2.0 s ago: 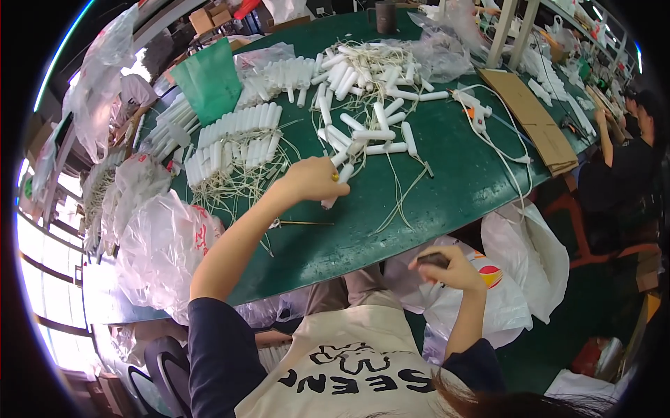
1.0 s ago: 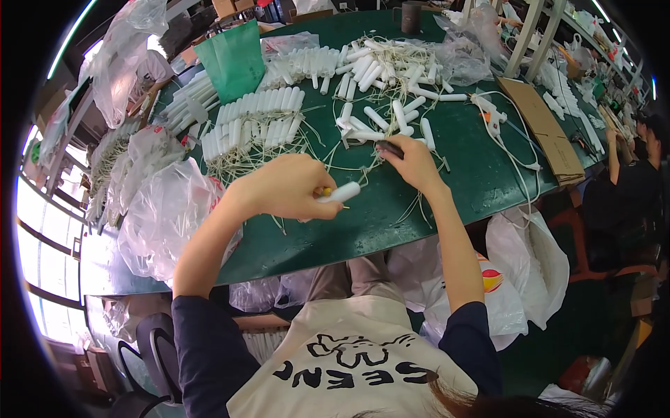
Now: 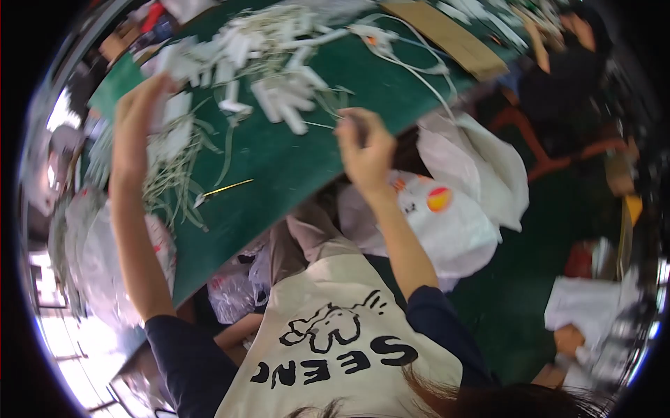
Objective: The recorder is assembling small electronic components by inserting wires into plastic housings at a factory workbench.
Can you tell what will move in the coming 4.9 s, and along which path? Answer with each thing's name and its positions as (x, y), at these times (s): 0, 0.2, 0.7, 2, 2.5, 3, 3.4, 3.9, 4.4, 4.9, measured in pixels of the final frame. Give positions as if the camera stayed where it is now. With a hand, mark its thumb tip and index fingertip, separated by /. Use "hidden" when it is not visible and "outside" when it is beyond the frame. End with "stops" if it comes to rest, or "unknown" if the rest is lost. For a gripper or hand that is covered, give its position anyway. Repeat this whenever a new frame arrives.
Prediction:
small dark remote control: (358, 130) (323, 176) (336, 170) (296, 107) (363, 54) (319, 102) (343, 88) (415, 144) (296, 198) (290, 200)
white plastic tube with wire: (164, 68) (146, 73) (202, 83) (180, 133) hidden hidden hidden hidden hidden hidden
white plastic tube with wire: hidden hidden hidden (281, 111) (325, 52) (296, 110) (304, 105) (370, 208) (273, 203) (271, 207)
white plastic tube with wire: hidden hidden hidden (279, 136) (257, 128) (272, 128) stops
tangled bunch of white wired tubes: (288, 97) (288, 97) (288, 97) (288, 97) (293, 83) (308, 82) stops
pair of yellow batteries: hidden hidden hidden (167, 138) (249, 134) (259, 120) (259, 139) (214, 175) (224, 182) hidden
left hand: (156, 81)/(171, 90) (138, 73)/(152, 67) (196, 111)/(195, 108) (185, 132)/(185, 151) (262, 136)/(251, 144) (280, 129)/(272, 97) (279, 147)/(275, 120) (195, 161)/(215, 167) (242, 172)/(238, 179) (256, 189)/(240, 185)
right hand: (346, 119)/(345, 113) (318, 178)/(317, 161) (330, 170)/(330, 157) (290, 119)/(297, 105) (337, 53)/(337, 58) (294, 118)/(299, 106) (307, 102)/(314, 93) (415, 236)/(367, 167) (272, 225)/(277, 197) (264, 222)/(271, 197)

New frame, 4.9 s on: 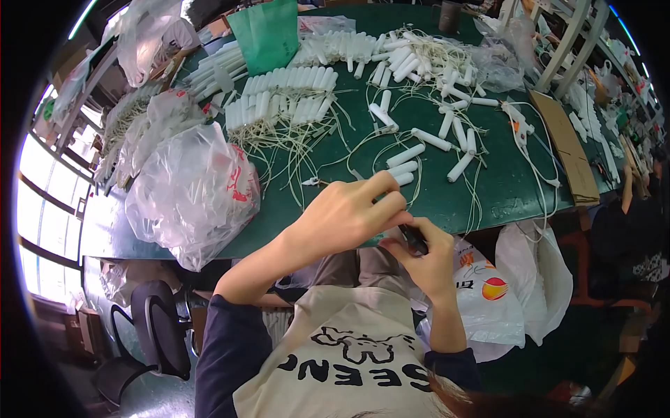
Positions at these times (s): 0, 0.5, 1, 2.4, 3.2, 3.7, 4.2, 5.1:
small dark remote control: (415, 239) (409, 243) (394, 249) (402, 256) (453, 240) (442, 261) (406, 259) (431, 254)
white plastic tube with wire: (395, 235) (388, 229) hidden (380, 245) (372, 246) (370, 247) (375, 256) (411, 233)
thin brass rod with bulb: (319, 182) (319, 182) (319, 182) (350, 249) (342, 247) (349, 249) (352, 255) (317, 199)
left hand: (403, 218)/(391, 205) (391, 199)/(392, 179) (385, 217)/(400, 198) (378, 237)/(387, 238) (360, 238)/(369, 243) (358, 246)/(368, 248) (367, 250)/(379, 252) (376, 194)/(383, 210)
right hand: (381, 244)/(399, 227) (374, 248)/(394, 229) (368, 247)/(384, 230) (372, 256)/(389, 238) (460, 226)/(447, 225) (449, 241)/(434, 253) (394, 259)/(394, 240) (426, 239)/(431, 227)

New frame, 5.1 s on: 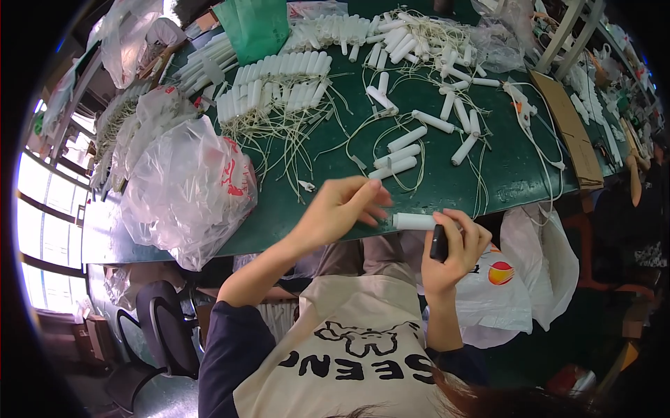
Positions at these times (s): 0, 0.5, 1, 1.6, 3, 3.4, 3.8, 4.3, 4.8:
small dark remote control: (439, 243) (428, 244) (441, 233) (463, 223) (456, 220) (451, 222) (444, 216) (435, 213) (498, 233)
white plastic tube with wire: (417, 222) (410, 221) (419, 212) (302, 115) hidden hidden hidden hidden hidden
white plastic tube with wire: (393, 169) (393, 169) (393, 169) (393, 169) (393, 169) (395, 170) (350, 58) (364, 45) (502, 200)
white plastic tube with wire: (397, 157) (397, 157) (397, 157) (397, 157) (397, 157) (397, 157) (392, 144) (377, 154) (377, 154)
pair of yellow batteries: hidden (383, 219) (363, 197) (272, 124) (387, 148) (363, 125) (306, 77) (323, 68) (438, 192)
left hand: (378, 182)/(386, 198) (391, 200)/(391, 225) (382, 202)/(385, 202) (306, 128)/(303, 127) (403, 166)/(387, 155) (397, 180)/(382, 167) (352, 71)/(348, 64) (366, 56)/(361, 46) (477, 221)/(489, 186)
right hand: (432, 227)/(438, 215) (429, 227)/(430, 217) (423, 220)/(431, 206) (429, 210)/(457, 198) (443, 211)/(450, 203) (439, 213)/(446, 206) (435, 208)/(441, 202) (425, 205)/(432, 199) (446, 217)/(477, 186)

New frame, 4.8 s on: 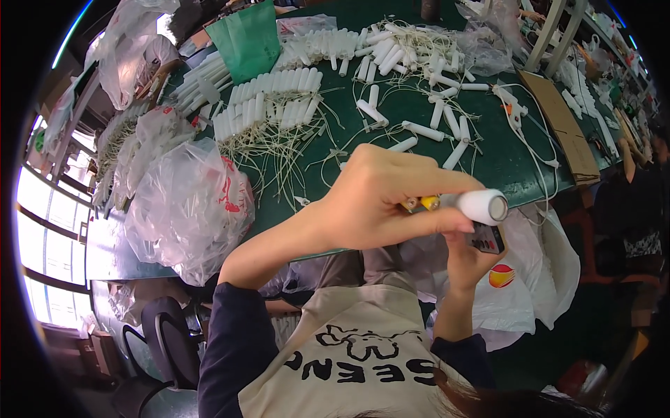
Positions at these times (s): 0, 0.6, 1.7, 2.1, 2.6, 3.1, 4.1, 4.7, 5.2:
small dark remote control: (486, 237) (522, 281) (423, 247) (423, 244) (429, 240) (426, 245) (441, 252) (420, 245) (449, 256)
white plastic tube with wire: (476, 206) (518, 264) (395, 229) (396, 223) (405, 220) (398, 225) (376, 252) (379, 252) (374, 249)
pair of yellow batteries: (421, 202) (401, 200) (382, 213) hidden hidden hidden hidden hidden hidden
thin brass rod with bulb: (305, 202) hidden hidden hidden hidden (377, 205) (361, 243) stops
left hand: (459, 227)/(470, 193) (399, 180)/(424, 157) (379, 177)/(416, 155) (389, 199)/(400, 162) (336, 205)/(333, 200) (369, 205)/(367, 206) (373, 238)/(384, 245) (378, 244)/(388, 249) (372, 241)/(383, 246)
right hand: (434, 224)/(463, 193) (483, 299)/(478, 266) (401, 251)/(405, 234) (401, 247)/(407, 232) (408, 241)/(412, 231) (403, 246)/(408, 233) (446, 236)/(434, 245) (423, 237)/(409, 239) (449, 244)/(445, 261)

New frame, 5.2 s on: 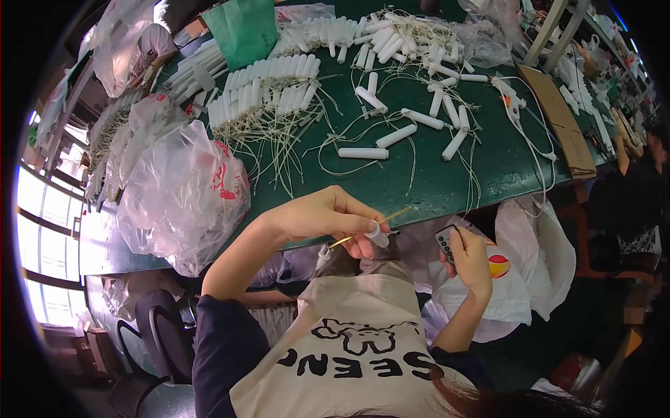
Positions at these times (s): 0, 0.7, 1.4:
small dark remote control: (448, 245) (439, 233) (412, 234)
white plastic tube with wire: (377, 235) (417, 221) (404, 216)
thin brass rod with bulb: (358, 233) (345, 208) (334, 189)
left hand: (373, 227)/(383, 233) (365, 197)/(364, 189) (392, 188)/(391, 223)
right hand: (448, 232)/(444, 250) (416, 228)/(425, 214) (409, 224)/(411, 211)

